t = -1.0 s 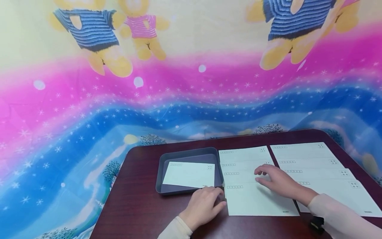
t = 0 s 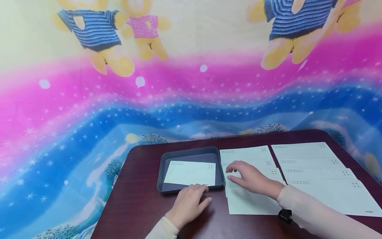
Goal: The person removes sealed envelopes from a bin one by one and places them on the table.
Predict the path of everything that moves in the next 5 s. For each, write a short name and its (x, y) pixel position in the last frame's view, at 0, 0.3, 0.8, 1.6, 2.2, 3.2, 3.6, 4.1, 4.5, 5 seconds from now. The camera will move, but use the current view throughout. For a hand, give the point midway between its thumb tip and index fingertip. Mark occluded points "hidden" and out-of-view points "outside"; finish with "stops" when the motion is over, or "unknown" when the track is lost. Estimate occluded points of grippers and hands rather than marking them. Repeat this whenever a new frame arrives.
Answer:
pale green envelope: (190, 173) (190, 173) (190, 173) (190, 173) (191, 173) (189, 172) (189, 172) (190, 170) (190, 167) (194, 163)
left hand: (210, 195) (206, 193) (201, 190) (190, 182) (186, 178) (182, 178) (182, 177) (181, 174) (181, 172) (182, 169)
right hand: (229, 176) (223, 176) (214, 173) (207, 169) (204, 168) (202, 168) (201, 163) (202, 159) (203, 156) (206, 152)

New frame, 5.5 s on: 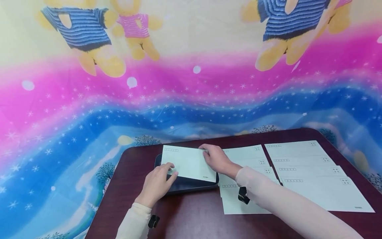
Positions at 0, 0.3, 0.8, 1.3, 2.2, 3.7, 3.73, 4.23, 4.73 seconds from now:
pale green envelope: (189, 163) (192, 164) (200, 165) (209, 166) (219, 170) (255, 179) (256, 179) (268, 182) (281, 187)
left hand: (178, 171) (180, 172) (183, 174) (187, 175) (194, 178) (210, 184) (211, 184) (218, 188) (227, 193)
right hand: (202, 151) (206, 152) (215, 154) (226, 154) (236, 157) (270, 167) (270, 167) (282, 169) (294, 173)

